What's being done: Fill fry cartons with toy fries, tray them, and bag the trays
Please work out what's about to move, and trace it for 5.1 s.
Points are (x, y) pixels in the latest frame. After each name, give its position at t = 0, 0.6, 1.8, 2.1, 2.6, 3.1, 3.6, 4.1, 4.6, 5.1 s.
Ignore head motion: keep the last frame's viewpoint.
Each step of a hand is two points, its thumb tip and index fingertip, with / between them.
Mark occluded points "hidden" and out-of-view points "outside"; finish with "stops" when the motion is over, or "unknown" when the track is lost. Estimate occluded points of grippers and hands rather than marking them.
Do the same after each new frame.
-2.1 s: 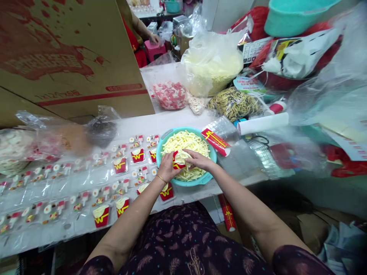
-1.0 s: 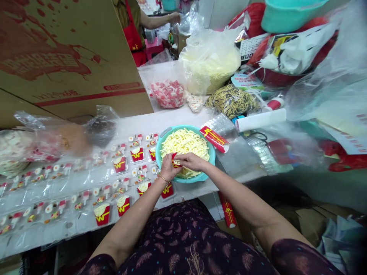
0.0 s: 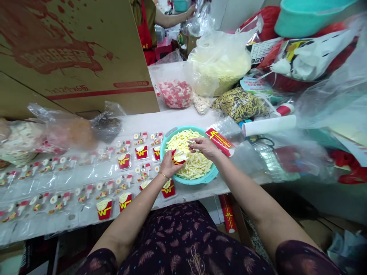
red fry carton: (178, 158) (179, 159) (180, 167) (176, 169) (121, 182) (102, 169) (105, 170) stops
stack of flat red fry cartons: (220, 141) (220, 141) (220, 141) (220, 141) (220, 141) (220, 141) (220, 141) (220, 141) (214, 145) (205, 140)
left hand: (183, 165)/(176, 151) (184, 165)/(178, 153) (185, 165)/(178, 156) (180, 167)/(172, 159) (127, 182)/(120, 174) (114, 183)/(108, 176) (109, 180)/(105, 173) (120, 165)/(119, 161) (208, 161)/(212, 145) (219, 160)/(227, 137)
right hand: (190, 146)/(187, 142) (183, 159)/(175, 159) (184, 159)/(181, 161) (189, 153)/(186, 154) (121, 178)/(124, 180) (101, 166)/(103, 169) (109, 167)/(105, 167) (211, 156)/(212, 154) (222, 150)/(220, 152) (241, 157)/(237, 161)

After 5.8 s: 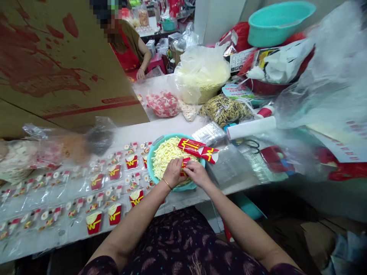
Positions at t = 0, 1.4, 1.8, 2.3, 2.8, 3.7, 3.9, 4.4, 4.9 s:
red fry carton: (185, 166) (157, 168) (164, 166) (164, 165) (162, 164) (156, 168) (161, 169) (162, 167) (162, 173)
left hand: (186, 174)/(184, 158) (160, 176)/(154, 160) (167, 173)/(162, 158) (167, 171)/(163, 158) (168, 169)/(163, 158) (156, 167)/(157, 162) (159, 169)/(157, 164) (160, 165)/(159, 161) (163, 171)/(159, 166)
right hand: (188, 167)/(188, 171) (179, 161)/(180, 152) (173, 164)/(170, 156) (168, 164)/(163, 161) (165, 166)/(159, 167) (177, 163)/(175, 163) (174, 159)/(174, 158) (169, 164)/(167, 167) (166, 172)/(160, 172)

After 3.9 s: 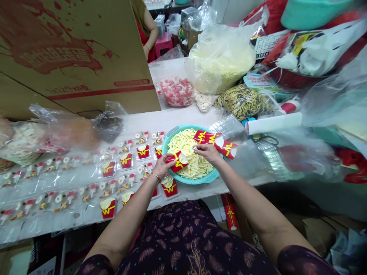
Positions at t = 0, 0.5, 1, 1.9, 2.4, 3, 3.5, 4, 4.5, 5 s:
red fry carton: (178, 161) (179, 160) (180, 166) (126, 183) (83, 172) (88, 175) stops
red fry carton: hidden hidden hidden hidden hidden hidden hidden (224, 148) (193, 164) (169, 165)
left hand: (178, 161)/(173, 156) (179, 157)/(175, 153) (182, 164)/(176, 158) (133, 182)/(125, 177) (95, 193)/(91, 184) (95, 185)/(91, 176) (95, 184)/(93, 176) (159, 163)/(159, 156) (197, 174)/(192, 153) (177, 171)/(167, 157)
right hand: (193, 152)/(192, 150) (186, 156)/(184, 159) (184, 164)/(179, 164) (128, 182)/(132, 183) (83, 170)/(85, 172) (95, 179)/(91, 175) (112, 181)/(109, 178) (226, 147)/(226, 146) (191, 169)/(193, 173) (205, 165)/(199, 155)

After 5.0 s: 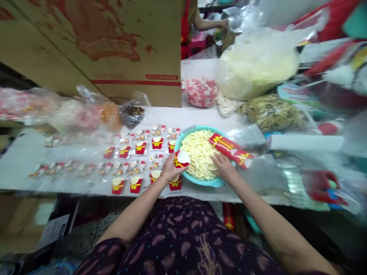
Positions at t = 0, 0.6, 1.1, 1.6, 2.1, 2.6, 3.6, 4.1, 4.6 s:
red fry carton: (182, 160) (197, 158) (196, 156) (198, 160) (189, 158) (193, 156) (200, 160) (200, 161) (197, 163)
left hand: (189, 167)/(181, 152) (196, 167)/(192, 149) (198, 164)/(194, 149) (199, 167)/(198, 154) (192, 165)/(185, 151) (195, 164)/(190, 149) (200, 160)/(196, 153) (201, 160)/(197, 153) (197, 157)/(192, 152)
right hand: (217, 169)/(212, 158) (203, 158)/(201, 151) (200, 157)/(197, 151) (199, 164)/(194, 164) (204, 159)/(201, 153) (212, 154)/(210, 148) (203, 159)/(200, 160) (203, 156)/(199, 155) (205, 161)/(202, 157)

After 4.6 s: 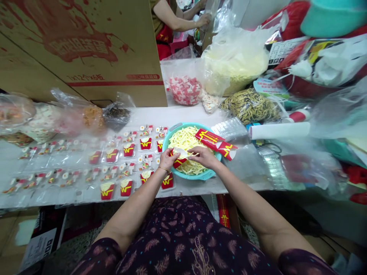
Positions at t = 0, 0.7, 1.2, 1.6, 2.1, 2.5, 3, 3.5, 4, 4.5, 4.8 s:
red fry carton: (179, 158) (178, 161) (167, 165) (135, 170) (79, 190) (86, 193) stops
red fry carton: hidden hidden hidden hidden hidden hidden hidden hidden (230, 150) (183, 165) (172, 159)
left hand: (181, 153)/(177, 149) (177, 158)/(174, 152) (172, 163)/(168, 157) (136, 169)/(137, 165) (90, 204)/(89, 202) (90, 200)/(90, 199) (89, 198)/(88, 190) (110, 174)/(112, 170) (175, 165)/(177, 160) (184, 173)/(181, 156) (175, 167)/(170, 150)
right hand: (189, 156)/(187, 152) (192, 152)/(191, 149) (171, 163)/(171, 168) (130, 170)/(136, 171) (78, 186)/(82, 188) (87, 190)/(87, 189) (94, 193)/(91, 193) (189, 159)/(191, 155) (230, 152)/(229, 156) (190, 165)/(191, 164) (197, 156)/(196, 148)

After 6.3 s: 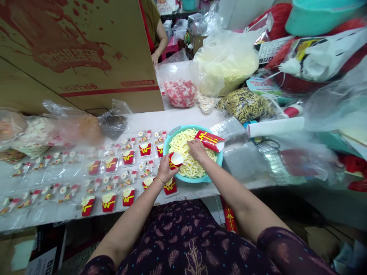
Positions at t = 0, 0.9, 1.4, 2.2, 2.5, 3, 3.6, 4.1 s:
red fry carton: (175, 160) (173, 159) (184, 159) (184, 161) (186, 161) (185, 160) (153, 170) (75, 173)
left hand: (178, 167)/(173, 153) (178, 166)/(172, 152) (186, 167)/(182, 152) (188, 164)/(183, 154) (186, 160)/(180, 154) (186, 161)/(182, 152) (155, 170)/(155, 166) (89, 193)/(88, 185)
right hand: (191, 150)/(188, 143) (196, 157)/(191, 153) (188, 158)/(184, 152) (192, 160)/(183, 156) (195, 158)/(192, 153) (199, 155)/(196, 153) (150, 169)/(152, 171) (74, 168)/(78, 170)

